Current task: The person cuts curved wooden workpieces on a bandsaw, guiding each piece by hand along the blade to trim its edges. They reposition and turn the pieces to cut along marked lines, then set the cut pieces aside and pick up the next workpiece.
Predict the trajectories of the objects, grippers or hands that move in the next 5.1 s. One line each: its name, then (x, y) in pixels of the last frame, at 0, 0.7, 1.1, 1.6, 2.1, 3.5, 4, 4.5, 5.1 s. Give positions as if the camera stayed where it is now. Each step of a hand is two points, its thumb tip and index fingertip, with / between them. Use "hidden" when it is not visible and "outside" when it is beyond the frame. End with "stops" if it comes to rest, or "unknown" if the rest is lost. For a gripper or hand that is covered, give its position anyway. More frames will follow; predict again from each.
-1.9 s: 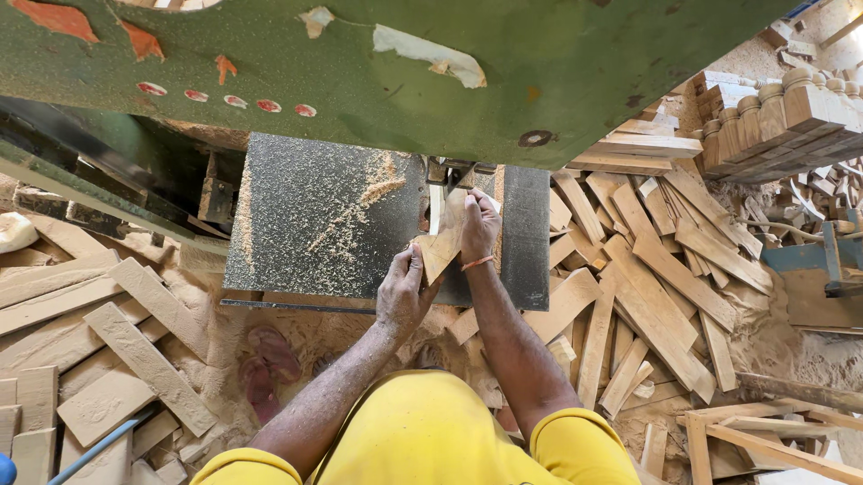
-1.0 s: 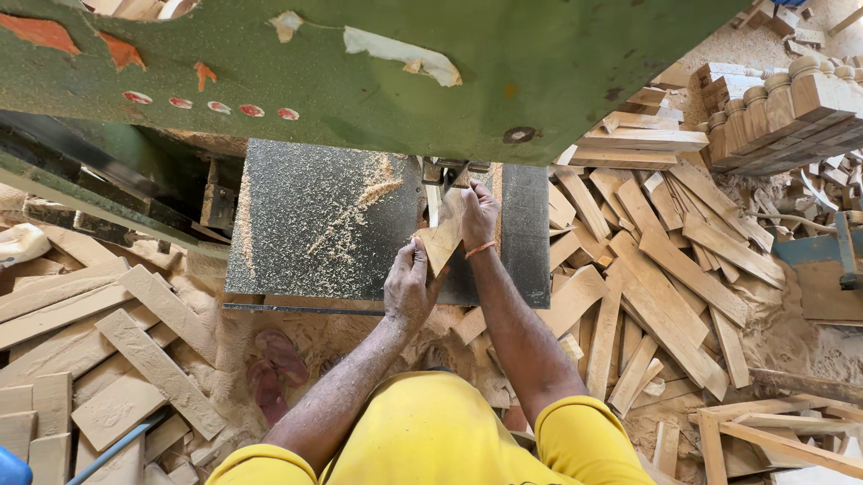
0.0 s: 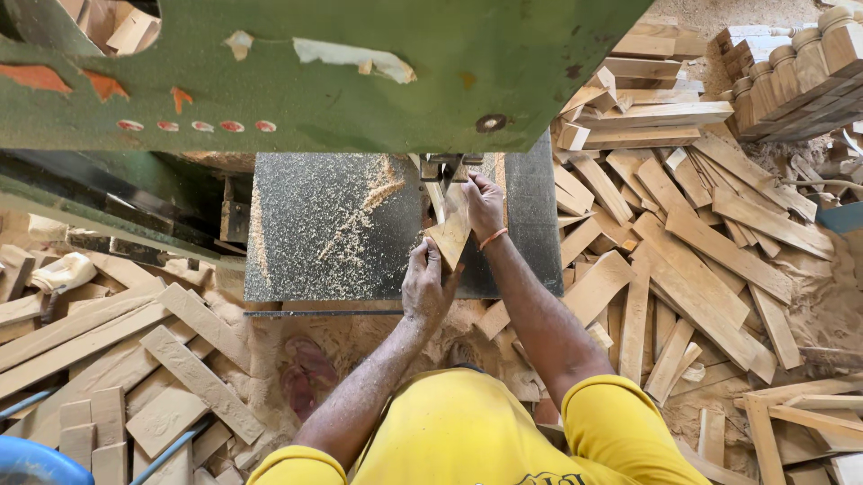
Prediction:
left hand: (458, 266)/(427, 235) (466, 269)/(432, 239) (466, 267)/(432, 236) (467, 264)/(427, 235) (460, 262)/(425, 233) (473, 251)/(433, 226) (472, 246)/(435, 224) stops
right hand: (464, 177)/(457, 174) (464, 174)/(455, 174) (460, 164)/(449, 170) (454, 164)/(442, 162) (455, 168)/(447, 180) (451, 150)/(443, 152) (442, 151)/(437, 151) stops

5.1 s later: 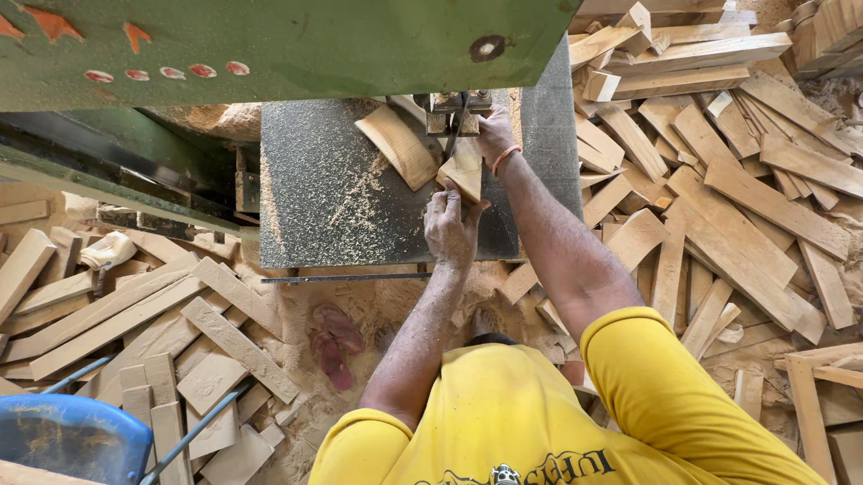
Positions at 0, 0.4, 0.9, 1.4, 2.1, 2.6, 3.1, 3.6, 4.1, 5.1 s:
long curved wooden workpiece: (465, 162) (471, 158) (470, 155) (472, 156) (469, 156) (469, 154) (468, 160) (485, 176) (506, 168) (572, 189)
left hand: (488, 202)/(446, 178) (482, 205)/(451, 182) (482, 200)/(449, 177) (480, 203)/(448, 179) (481, 199)/(455, 176) (486, 197)/(459, 179) (484, 202)/(459, 184) (488, 270)/(473, 247) (466, 303)/(448, 271) (443, 255)/(440, 244)
right hand: (452, 100)/(450, 105) (470, 91)/(466, 112) (470, 90)/(463, 107) (474, 96)/(466, 111) (472, 93)/(465, 99) (467, 92)/(462, 97) (473, 101)/(464, 109) (513, 175)/(509, 171) (540, 213)/(529, 228) (533, 248)/(529, 212)

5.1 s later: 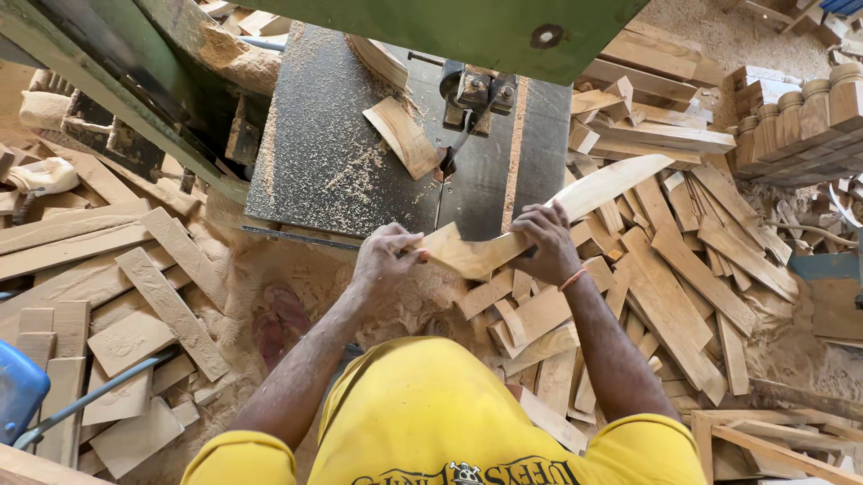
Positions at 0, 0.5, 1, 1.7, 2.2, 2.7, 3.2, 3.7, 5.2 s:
long curved wooden workpiece: (550, 216) (547, 182) (547, 148) (545, 145) (544, 141) (544, 138) (538, 136) (539, 132) (546, 232)
left hand: (422, 250)/(421, 239) (429, 218)/(425, 214) (436, 180)/(427, 178) (434, 178)/(424, 175) (429, 176)/(421, 173) (428, 172)/(420, 171) (421, 173)/(414, 171) (420, 165)/(414, 162) (512, 283)/(496, 224)
right hand: (503, 263)/(507, 228) (470, 241)/(490, 201) (474, 212)/(492, 168) (470, 211)/(489, 165) (465, 207)/(483, 163) (464, 204)/(482, 160) (470, 200)/(476, 157) (463, 196)/(476, 153) (544, 254)/(565, 236)

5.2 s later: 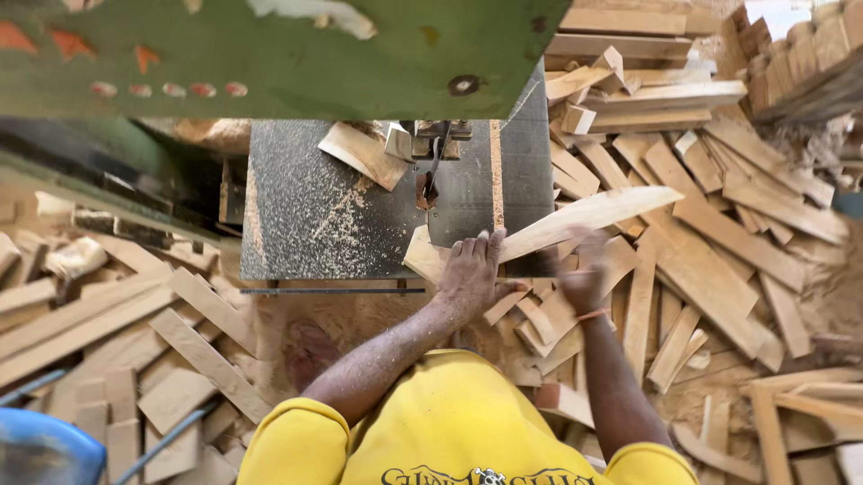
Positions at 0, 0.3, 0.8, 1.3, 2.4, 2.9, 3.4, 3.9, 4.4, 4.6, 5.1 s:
long curved wooden workpiece: (546, 232) (542, 261) (517, 315) (512, 312) (514, 295) (514, 291) (507, 290) (504, 289) (500, 284) (500, 284) (501, 298)
left hand: (521, 291)/(494, 232) (503, 280)/(488, 253) (501, 288)/(477, 279) (414, 232)/(400, 221) (417, 218)/(406, 203) (417, 215)/(405, 200) (414, 208)/(404, 194) (414, 201)/(403, 187) (411, 192)/(403, 179) (410, 199)/(400, 186) (401, 206)/(391, 191)
right hand: (549, 254)/(567, 232) (687, 253)/(668, 249) (623, 403)/(612, 382) (616, 406)/(616, 388) (624, 379)/(622, 370) (621, 376)/(618, 368) (613, 380)/(612, 371) (606, 381)/(604, 370) (597, 378)/(593, 369) (597, 382)/(594, 371) (588, 382)/(587, 371)

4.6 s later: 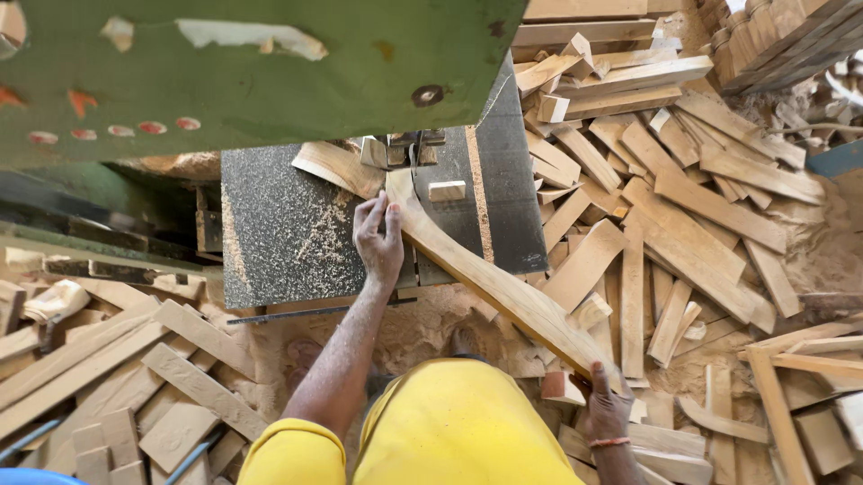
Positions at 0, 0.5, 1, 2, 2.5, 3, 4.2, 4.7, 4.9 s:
long curved wooden workpiece: (494, 280) (496, 293) (517, 320) (522, 290) (517, 288) stops
left hand: (394, 205)/(382, 192) (386, 213)/(374, 199) (413, 257)/(401, 245) (429, 228)/(416, 224) (424, 233)/(411, 228) (420, 230)/(408, 225) (420, 219)/(410, 214) (421, 211)/(413, 209) (420, 210)/(413, 208)
right hand: (599, 366)/(595, 355) (590, 367)/(589, 356) (625, 401)/(621, 387) (635, 370)/(633, 360) (630, 361)/(627, 352) (624, 369)/(621, 358) (626, 376)/(612, 365) stops

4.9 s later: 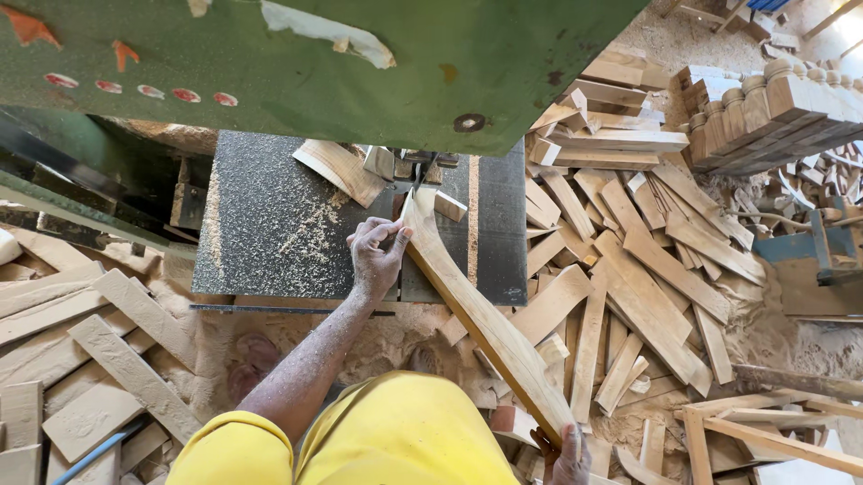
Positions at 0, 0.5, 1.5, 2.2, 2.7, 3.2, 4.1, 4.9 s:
long curved wooden workpiece: (483, 321) (479, 317) (480, 319) (481, 313) (484, 285) (482, 311) (467, 317) (455, 318)
left hand: (409, 230)/(402, 226) (409, 230)/(399, 225) (511, 320)/(484, 306) (515, 293)/(481, 291) (517, 256)/(492, 256) (510, 284)/(483, 283) (499, 294)/(473, 294) (487, 291)/(461, 292)
right hand: (574, 422)/(562, 411) (568, 424)/(557, 413) (561, 433)/(546, 419) (543, 398)/(529, 390) (526, 328)/(513, 325) (539, 388)/(525, 377) (521, 411)/(508, 402) (495, 409)/(488, 406)

